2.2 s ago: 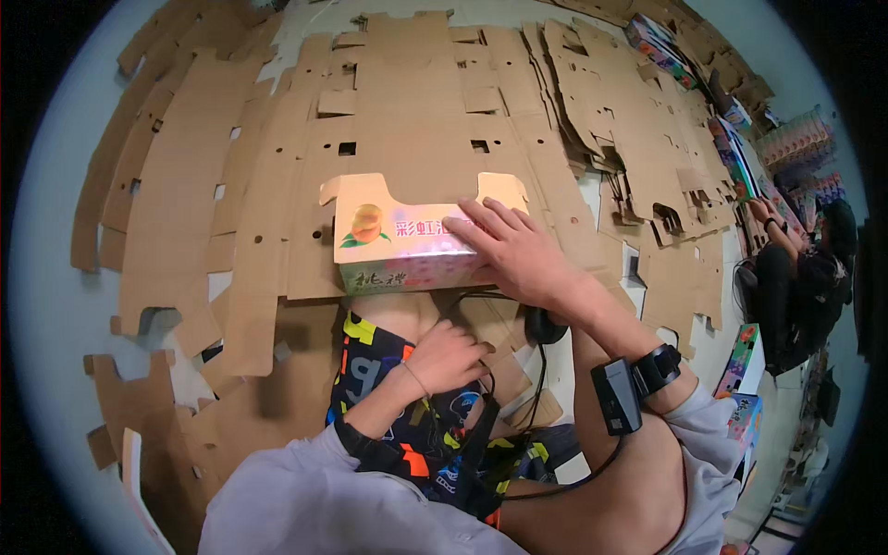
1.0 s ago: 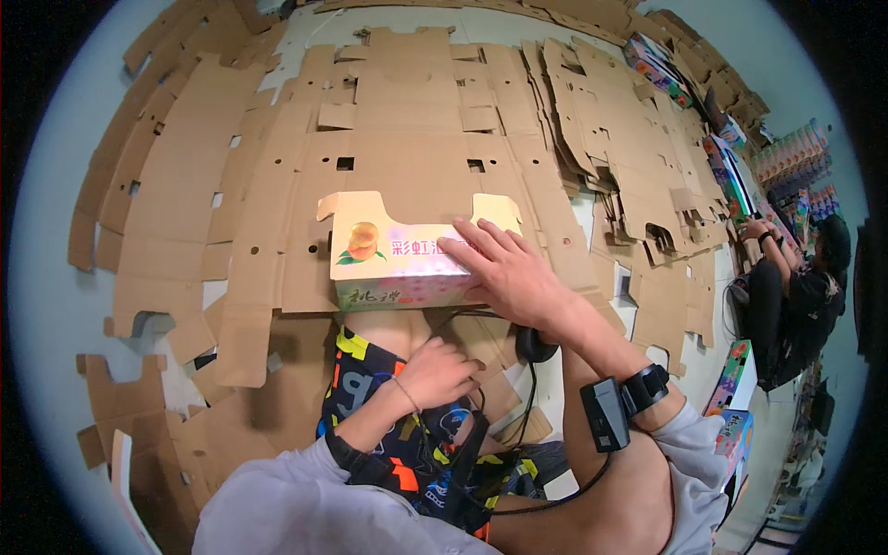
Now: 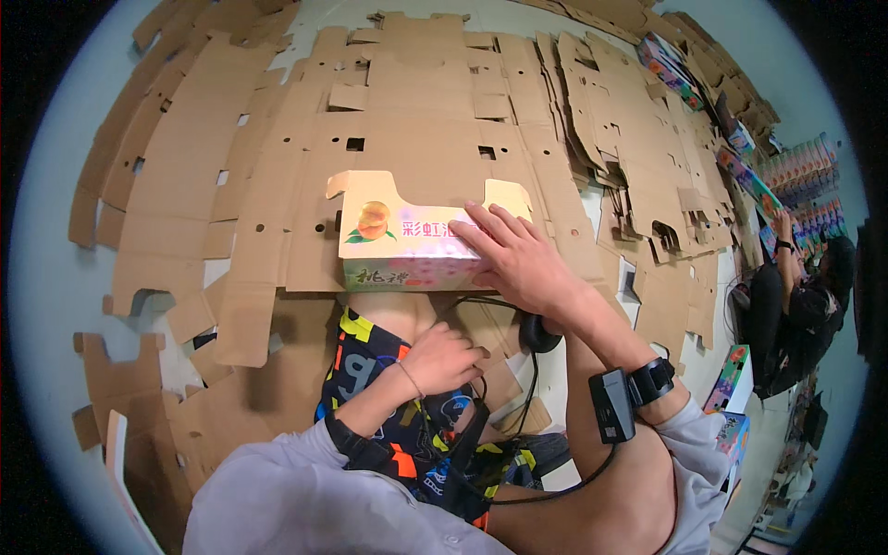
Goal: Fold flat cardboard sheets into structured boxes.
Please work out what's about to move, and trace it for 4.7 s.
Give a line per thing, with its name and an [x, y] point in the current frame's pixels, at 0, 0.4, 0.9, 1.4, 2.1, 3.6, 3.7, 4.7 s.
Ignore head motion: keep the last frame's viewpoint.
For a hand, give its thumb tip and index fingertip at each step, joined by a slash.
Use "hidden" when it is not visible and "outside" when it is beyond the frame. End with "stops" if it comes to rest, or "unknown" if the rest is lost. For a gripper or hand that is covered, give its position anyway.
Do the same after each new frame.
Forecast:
left hand: [475, 374]/[480, 357] [484, 374]/[488, 359] outside outside outside [467, 351]/[463, 346] [467, 351]/[464, 347] [451, 324]/[446, 320]

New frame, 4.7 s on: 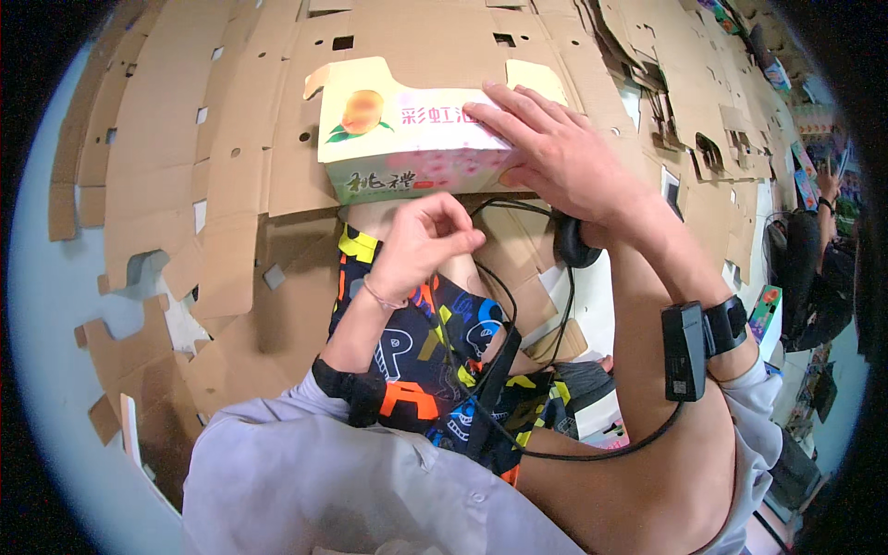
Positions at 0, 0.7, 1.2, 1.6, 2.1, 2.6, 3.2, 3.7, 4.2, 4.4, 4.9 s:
peach-printed cardboard box blank: [431, 112] [439, 114] [437, 112] [445, 132] [442, 140] [435, 119] [449, 137] [453, 144] [445, 115] stops
left hand: [478, 236]/[472, 231] [500, 261]/[488, 256] [503, 266]/[492, 261] [503, 290]/[479, 285] [500, 300]/[489, 291] [344, 189]/[317, 146] [367, 218]/[369, 94] [384, 194]/[379, 129] [381, 189]/[351, 103] [385, 186]/[358, 108] [388, 192]/[364, 123]
right hand: [521, 170]/[480, 108] [518, 176]/[483, 108] [517, 173]/[483, 109] [498, 183]/[483, 129] [501, 181]/[487, 145] [499, 170]/[479, 115] [509, 197]/[525, 114] [510, 195]/[520, 153] [519, 177]/[537, 87] [519, 180]/[542, 89] [527, 176]/[532, 85]

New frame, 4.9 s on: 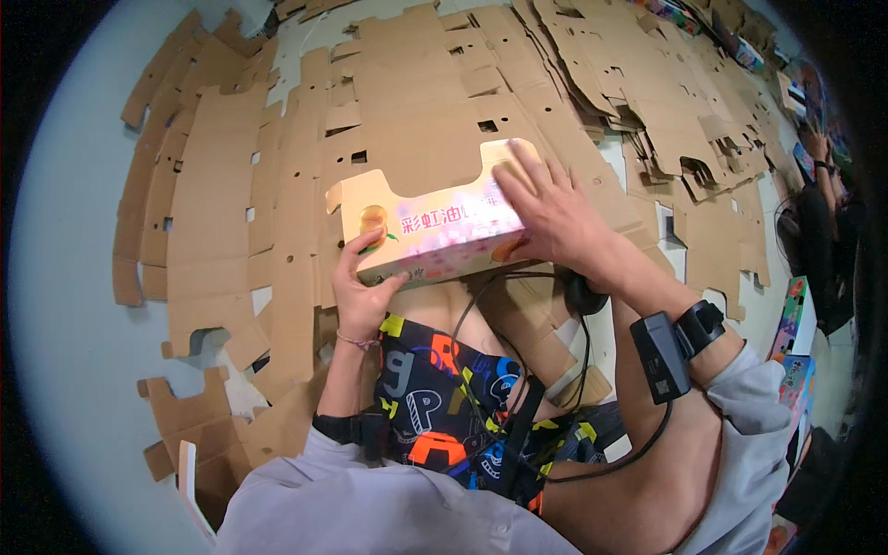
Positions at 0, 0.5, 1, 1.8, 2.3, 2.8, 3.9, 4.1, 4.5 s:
left hand: [406, 279]/[380, 227] [382, 284]/[358, 266] [499, 421]/[472, 432] [480, 424]/[455, 423] [367, 495]/[362, 481] [364, 505]/[359, 487] [404, 534]/[403, 507] [388, 543]/[393, 513] [447, 441]/[452, 421]
right hand: [516, 247]/[501, 171] [514, 260]/[487, 190] [514, 250]/[475, 180] [524, 244]/[484, 182] [522, 250]/[497, 182] [515, 248]/[489, 183] [514, 254]/[489, 184] [521, 249]/[499, 181] [528, 242]/[495, 178]

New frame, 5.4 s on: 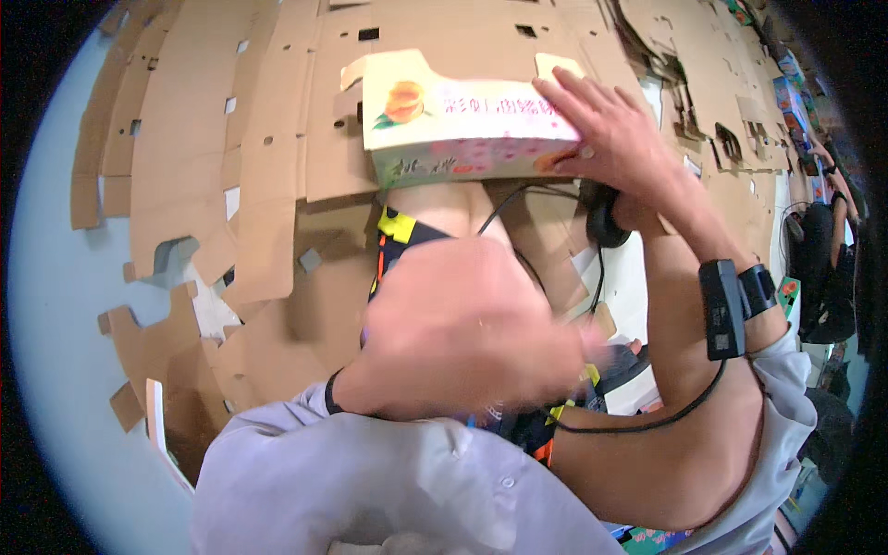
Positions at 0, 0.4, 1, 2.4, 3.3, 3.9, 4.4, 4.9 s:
left hand: [551, 331]/[542, 326] [569, 542]/[507, 540] outside [594, 496]/[544, 514] [556, 288]/[549, 281] outside outside [601, 529]/[586, 510]

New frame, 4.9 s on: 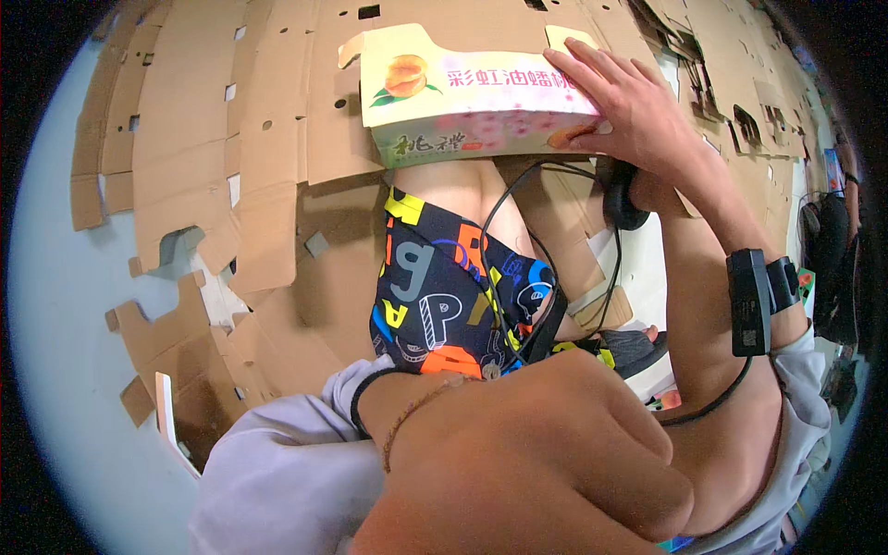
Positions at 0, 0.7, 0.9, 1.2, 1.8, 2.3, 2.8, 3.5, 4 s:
peach-printed cardboard box blank: [481, 76] [489, 78] [488, 77] [491, 80] [500, 76] [494, 78] [485, 76] [476, 77] [489, 79]
left hand: [608, 542]/[594, 521] [525, 181]/[514, 198] [527, 197]/[512, 201] [650, 467]/[671, 448] outside outside outside outside [615, 310]/[593, 317]
right hand: [580, 134]/[556, 50] [591, 143]/[564, 54] [589, 142]/[562, 51] [589, 141]/[567, 54] [599, 140]/[578, 52] [585, 139]/[569, 60] [585, 136]/[561, 53] [576, 139]/[550, 54] [586, 141]/[564, 54]

